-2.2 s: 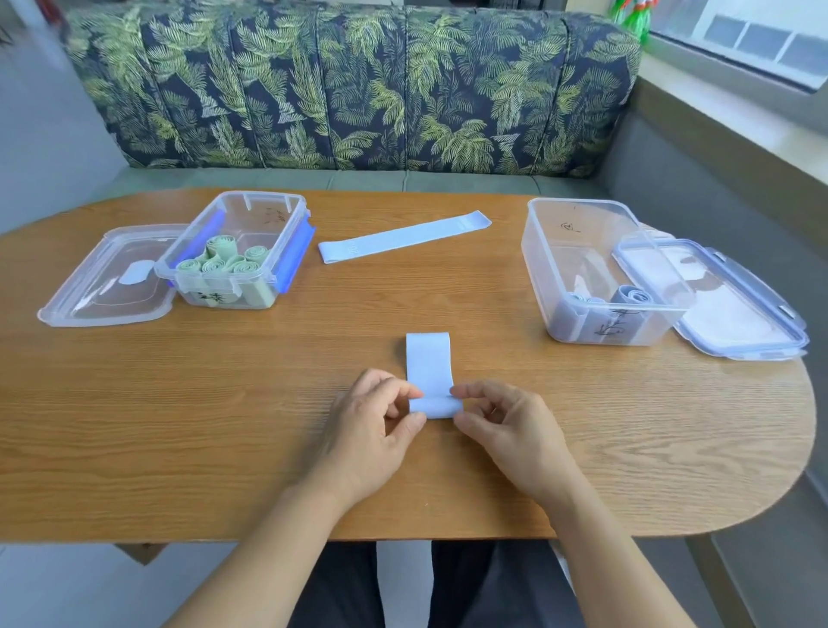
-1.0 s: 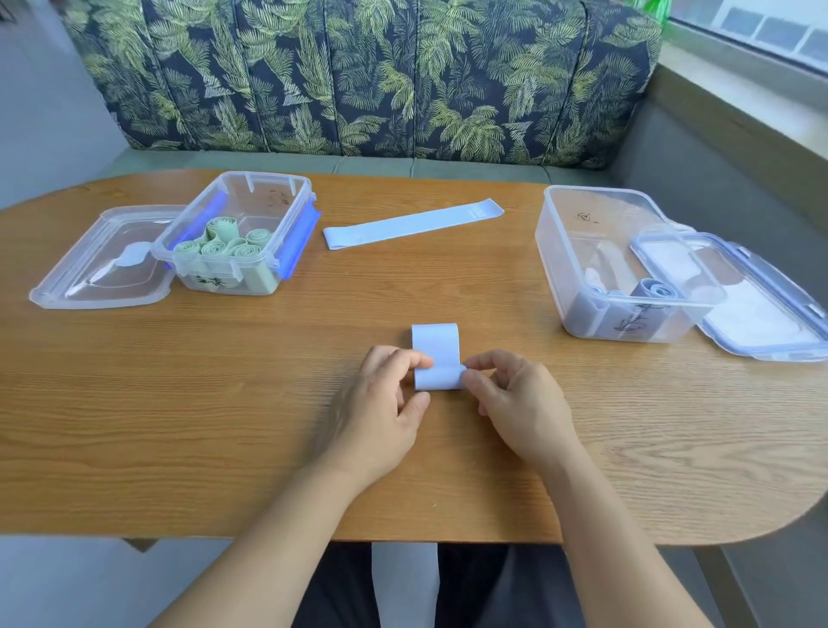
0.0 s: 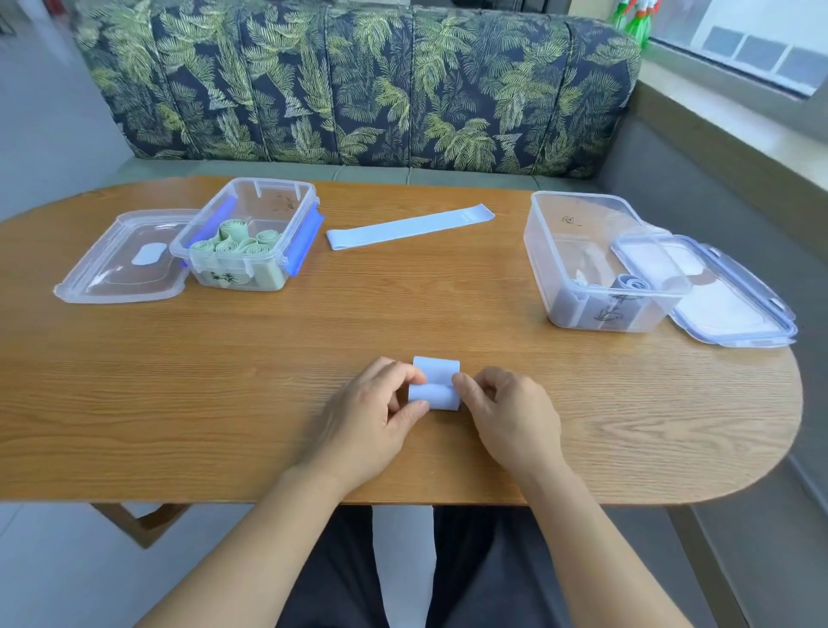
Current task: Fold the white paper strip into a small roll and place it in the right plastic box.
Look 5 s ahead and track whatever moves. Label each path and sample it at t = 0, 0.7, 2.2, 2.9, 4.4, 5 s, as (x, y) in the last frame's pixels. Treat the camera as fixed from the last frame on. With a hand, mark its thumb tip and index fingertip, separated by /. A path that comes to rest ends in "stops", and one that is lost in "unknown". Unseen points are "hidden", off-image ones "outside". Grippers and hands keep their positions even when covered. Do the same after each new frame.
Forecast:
white paper strip: (435, 385) (436, 377) (437, 366) (446, 344) (493, 288) (516, 261)
left hand: (426, 400)/(425, 380) (417, 389)/(426, 367) (437, 376)/(435, 357) (456, 353)/(451, 338) (505, 284)/(505, 278) (527, 275)/(526, 243)
right hand: (461, 371)/(471, 400) (455, 382)/(457, 375) (449, 372)/(447, 357) (461, 349)/(462, 342) (509, 288)/(508, 263) (523, 262)/(522, 250)

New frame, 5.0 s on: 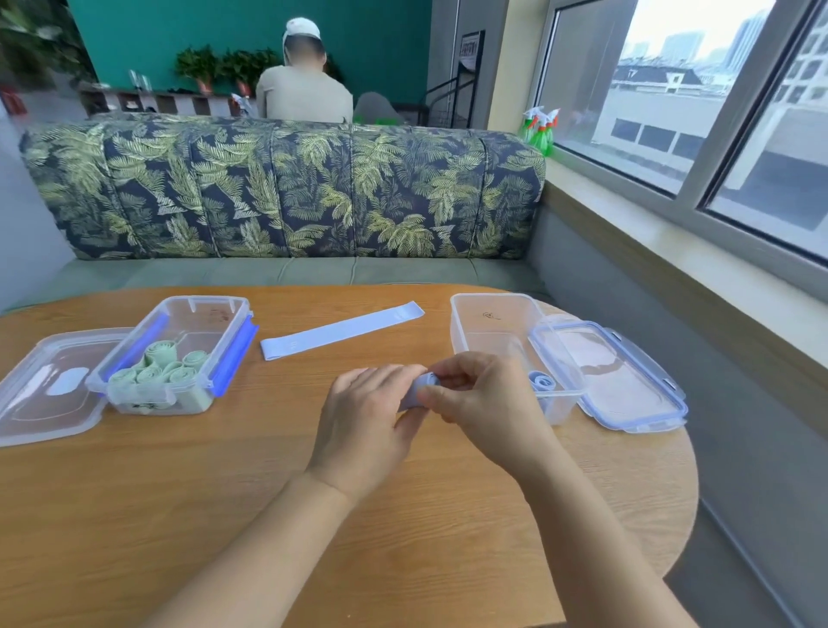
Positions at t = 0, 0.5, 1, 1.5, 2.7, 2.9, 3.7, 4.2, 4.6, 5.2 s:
white paper strip: (419, 388) (458, 394) (518, 338) (526, 343) (520, 384) stops
left hand: (428, 403)/(427, 371) (475, 406)/(471, 384) (498, 384)/(494, 340) (467, 371)/(455, 352) (471, 370)/(454, 359) (470, 370)/(453, 359) (463, 367)/(451, 356) (427, 376)/(417, 366) (339, 445)/(322, 398) (282, 463)/(271, 397)
right hand: (423, 392)/(421, 380) (473, 397)/(459, 384) (537, 335)/(524, 323) (534, 337)/(526, 331) (523, 385)/(508, 375) (523, 389)/(508, 375) (517, 375)/(503, 371) (504, 342)/(490, 343) (416, 375)/(404, 376) (303, 386)/(303, 389)

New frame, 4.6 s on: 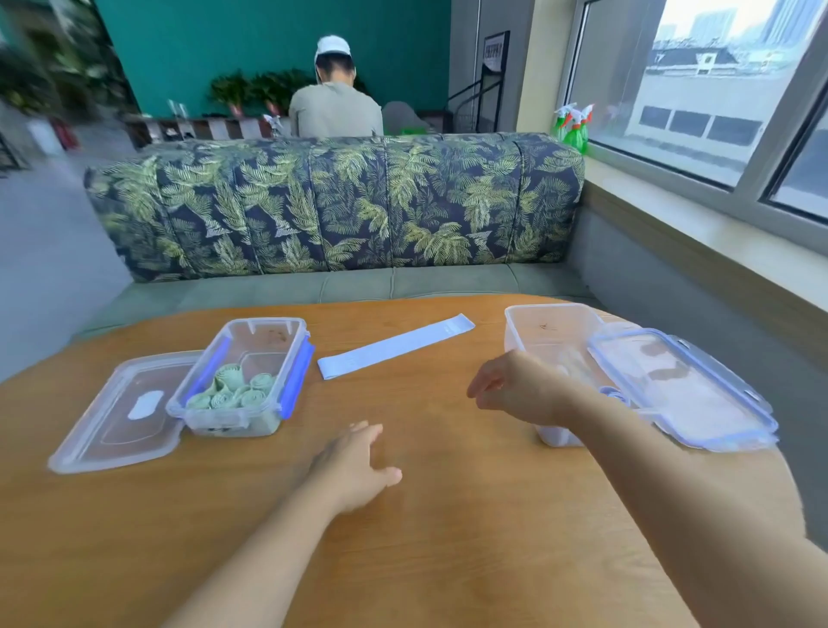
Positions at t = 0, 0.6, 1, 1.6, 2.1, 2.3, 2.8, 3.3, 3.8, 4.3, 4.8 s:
white paper strip: (397, 346) (397, 346) (396, 343) (387, 349) (376, 392) (375, 395) (398, 393) (413, 454) (413, 460) stops
left hand: (401, 467)/(379, 417) (351, 488)/(329, 418) (351, 485)/(332, 418) (352, 488)/(331, 422) (387, 438)/(395, 425) (399, 428)/(405, 429) (402, 452)/(404, 428) (404, 502)/(414, 494) (411, 493)/(403, 446) (391, 520)/(369, 455) (398, 541)/(377, 490)
right hand: (480, 395)/(467, 397) (360, 406)/(358, 408) (307, 379)/(330, 361) (357, 390)/(366, 396) (383, 438)/(405, 444) (394, 438)/(396, 426) (409, 335)/(419, 353) (423, 352)/(425, 352) (414, 370)/(415, 346) (431, 437)/(418, 424) (433, 578)/(428, 568)

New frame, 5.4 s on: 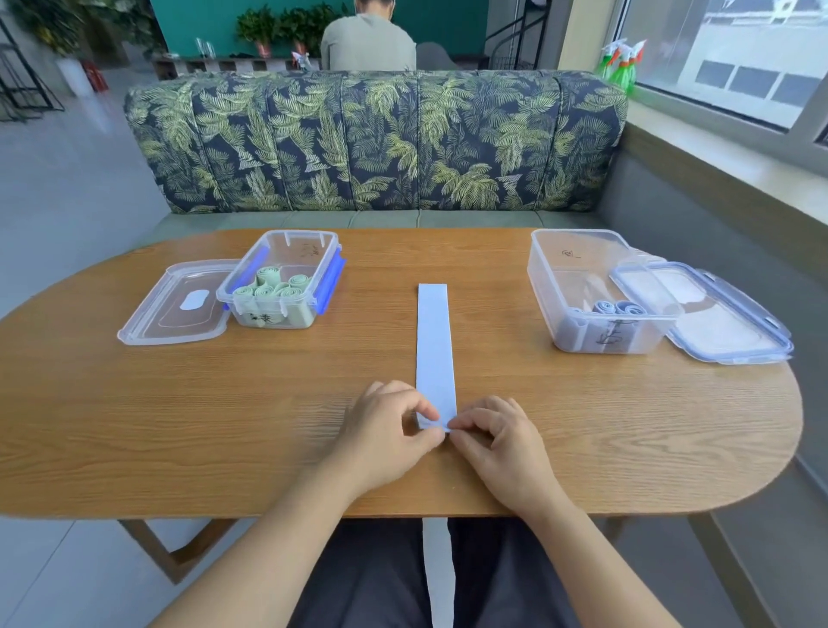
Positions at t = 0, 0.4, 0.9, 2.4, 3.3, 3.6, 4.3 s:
left hand: (441, 426)/(437, 420) (438, 420)/(435, 431) (434, 426)/(432, 434) (450, 433)/(442, 432) (443, 434)/(441, 440) (443, 434)/(442, 439) (440, 419)/(436, 432)

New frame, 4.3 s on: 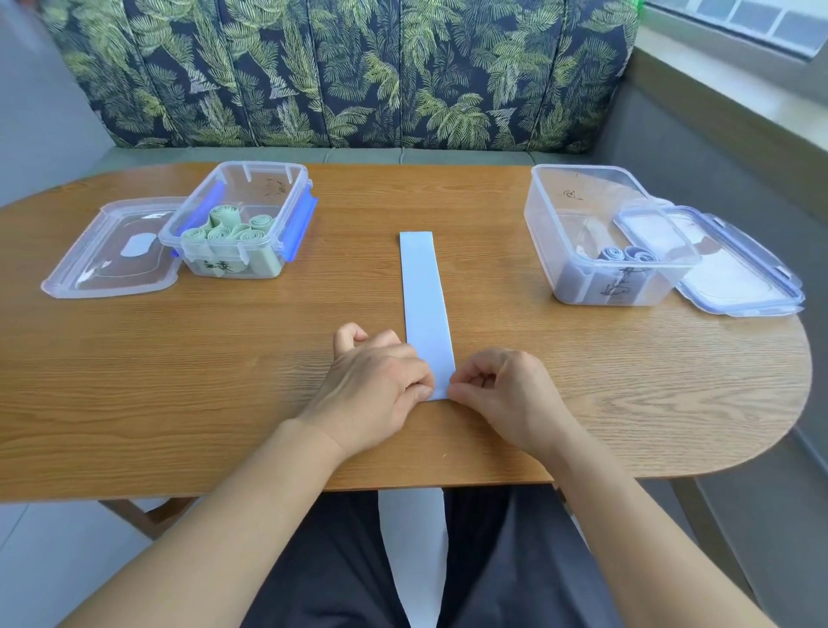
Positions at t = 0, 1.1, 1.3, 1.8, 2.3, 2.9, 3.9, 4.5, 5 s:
white paper strip: (426, 312) (424, 306) (424, 306) (423, 304) (424, 299) (422, 294) (421, 288) (434, 302) (433, 327)
left hand: (429, 380)/(424, 394) (432, 384)/(425, 380) (428, 375)/(425, 380) (429, 364)/(426, 362) (422, 363)/(424, 360) (422, 357)/(424, 352) (419, 342)/(424, 337) (391, 331)/(410, 316) (428, 364)/(434, 352)
right hand: (449, 388)/(452, 391) (444, 377)/(437, 381) (445, 367)/(442, 384) (443, 368)/(437, 381) (454, 360)/(445, 369) (449, 356)/(447, 369) (445, 344)/(435, 348) (452, 369)/(446, 370) (465, 396)/(452, 389)

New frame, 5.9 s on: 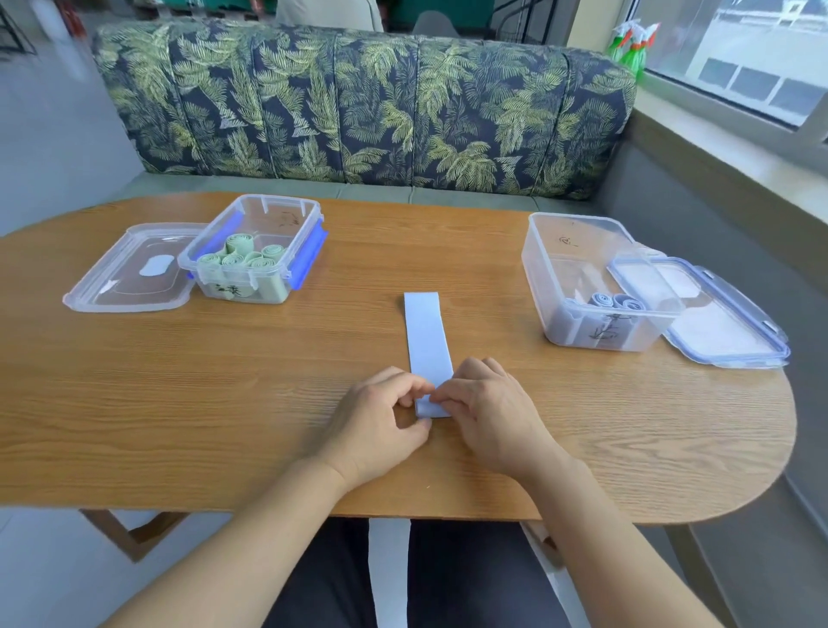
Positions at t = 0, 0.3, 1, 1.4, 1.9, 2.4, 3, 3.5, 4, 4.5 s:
white paper strip: (427, 355) (427, 354) (427, 349) (427, 344) (426, 339) (425, 338) (431, 378) (431, 374) (432, 371) (431, 366)
left hand: (423, 420)/(432, 394) (427, 416)/(431, 398) (429, 407)/(431, 386) (426, 387)/(432, 379) (423, 389)/(430, 370) (419, 378)/(424, 364) (426, 424)/(432, 399) (428, 409)/(434, 397) (423, 414)/(433, 400) (425, 392)/(429, 389)
right hand: (446, 396)/(431, 399) (445, 389)/(430, 390) (448, 389)/(437, 381) (455, 390)/(444, 373) (451, 367)/(437, 372) (446, 373)/(434, 362) (445, 411)/(428, 397) (459, 415)/(437, 404) (452, 393)/(432, 386) (455, 401)/(436, 392)

